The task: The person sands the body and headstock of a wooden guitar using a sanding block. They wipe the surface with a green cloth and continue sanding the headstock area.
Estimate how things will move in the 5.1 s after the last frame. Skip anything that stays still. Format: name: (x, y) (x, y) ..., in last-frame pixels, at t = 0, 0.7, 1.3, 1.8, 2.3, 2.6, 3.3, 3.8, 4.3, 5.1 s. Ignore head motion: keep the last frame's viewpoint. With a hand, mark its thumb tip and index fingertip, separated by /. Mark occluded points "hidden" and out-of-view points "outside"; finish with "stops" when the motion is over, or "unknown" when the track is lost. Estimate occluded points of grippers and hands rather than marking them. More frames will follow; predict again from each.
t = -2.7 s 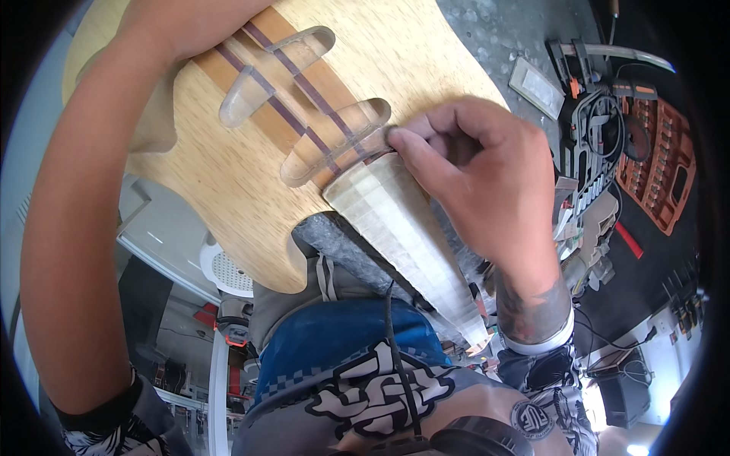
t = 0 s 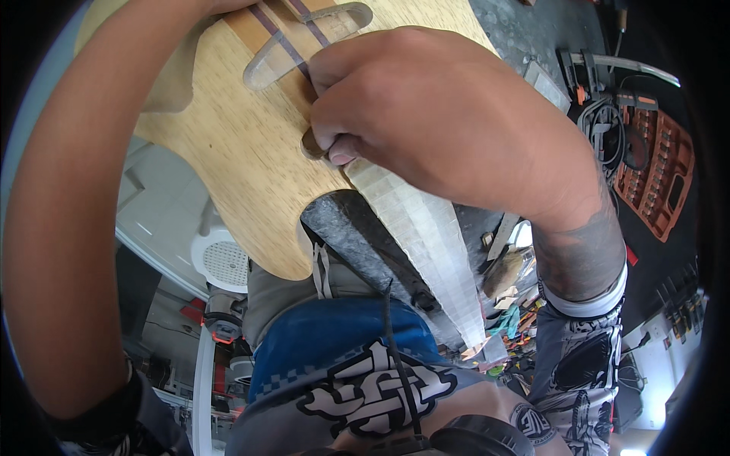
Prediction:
small folded piece of sandpaper: (327, 157) (340, 152) (378, 126) (340, 145) (427, 110) (407, 119) (400, 115) (401, 116) (384, 121) (386, 123)
right hand: (353, 139)/(352, 125) (369, 129)/(366, 116) (402, 113)/(394, 105) (387, 113)/(379, 106) (447, 120)/(449, 106) (429, 119)/(431, 106) (427, 113)/(421, 99) (427, 114)/(425, 100) (424, 110)/(419, 99) (417, 116)/(408, 98)

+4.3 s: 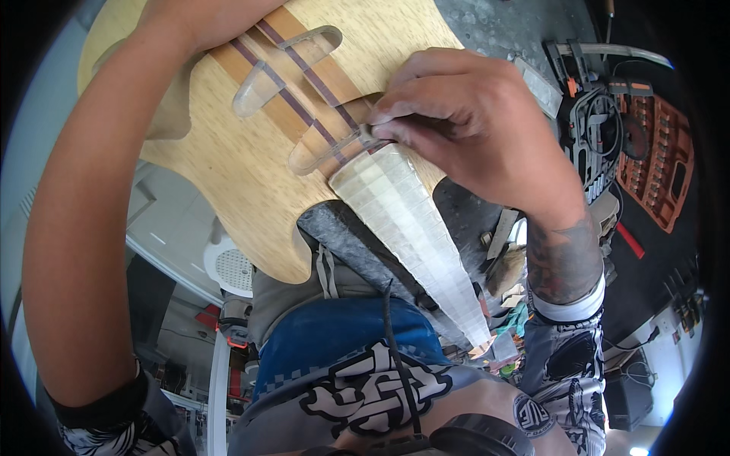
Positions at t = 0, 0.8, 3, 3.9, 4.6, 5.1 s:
small folded piece of sandpaper: (366, 133) (367, 136) (376, 123) (353, 143) (326, 165) (317, 174)
right hand: (405, 119)/(397, 110) (397, 126)/(386, 111) (406, 126)/(402, 110) (378, 134)/(367, 120) (352, 142)/(346, 132) (344, 148)/(333, 138)

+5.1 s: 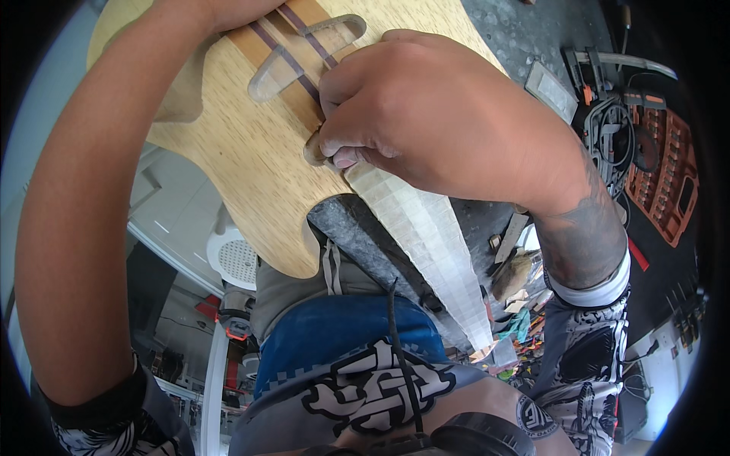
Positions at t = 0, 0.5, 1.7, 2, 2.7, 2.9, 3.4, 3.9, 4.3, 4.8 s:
small folded piece of sandpaper: (331, 164) (338, 159) (341, 156) (354, 143) (338, 147) (347, 140) (358, 141) (359, 141) (321, 164) (323, 164)
right hand: (360, 139)/(349, 128) (364, 136)/(349, 126) (369, 127)/(369, 119) (382, 127)/(378, 118) (363, 129)/(362, 116) (368, 120)/(367, 106) (389, 118)/(386, 107) (390, 119)/(391, 108) (352, 134)/(349, 121) (359, 128)/(358, 118)

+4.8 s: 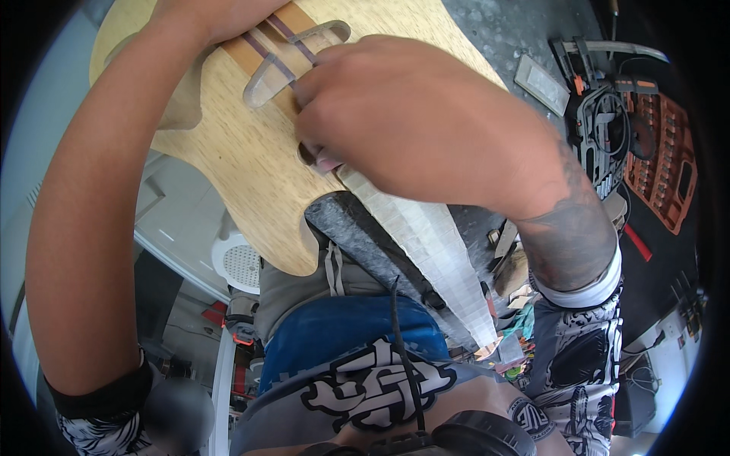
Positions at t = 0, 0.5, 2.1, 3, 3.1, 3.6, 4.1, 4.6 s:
small folded piece of sandpaper: (317, 166) (335, 156) (339, 147) hidden hidden hidden (315, 290) (311, 289)
left hand: outside outside outside outside outside outside outside (294, 13)/outside
right hand: (349, 131)/(349, 121) (363, 129)/(362, 119) (368, 121)/(368, 112) (361, 125)/(365, 115) (351, 131)/(356, 121) (471, 109)/(482, 98) (311, 295)/(317, 296) (312, 297)/(315, 298)

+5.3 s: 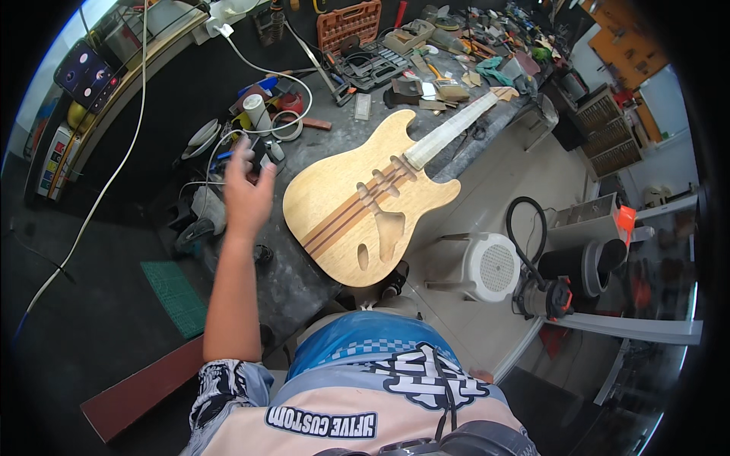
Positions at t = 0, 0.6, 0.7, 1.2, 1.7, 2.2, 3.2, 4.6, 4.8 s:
left hand: (272, 167)/(251, 144) (156, 94)/(120, 102) (155, 91)/(120, 99) unknown
right hand: (470, 368)/(470, 376) (470, 367)/(468, 373) (471, 364)/(470, 369) (474, 354)/(473, 359) (473, 354)/(473, 359) (469, 355)/(469, 360) (468, 355)/(468, 360) (464, 353)/(463, 358) (466, 348)/(467, 353)

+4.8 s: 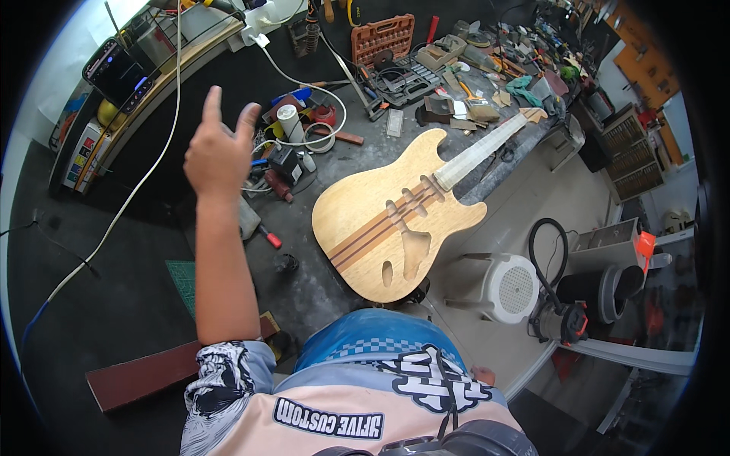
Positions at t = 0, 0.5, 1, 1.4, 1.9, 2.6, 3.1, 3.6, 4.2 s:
small folded piece of sandpaper: hidden hidden hidden hidden hidden hidden (496, 314) (506, 261) (514, 259)
left hand: (257, 107)/(215, 95) (261, 131)/(228, 110) (178, 95)/(137, 103) (169, 93)/(135, 103) (168, 90)/(134, 100) (179, 93)/(142, 95) (368, 204)/(356, 173) (432, 202)/(413, 170) (444, 243)/(433, 205)
right hand: (472, 367)/(472, 372) (473, 366)/(472, 372) (469, 366)/(467, 371) (473, 363)/(472, 368) (472, 365)/(471, 370) (472, 364)/(473, 369) (494, 315)/(494, 315) (499, 264)/(501, 254) (506, 260)/(509, 252)

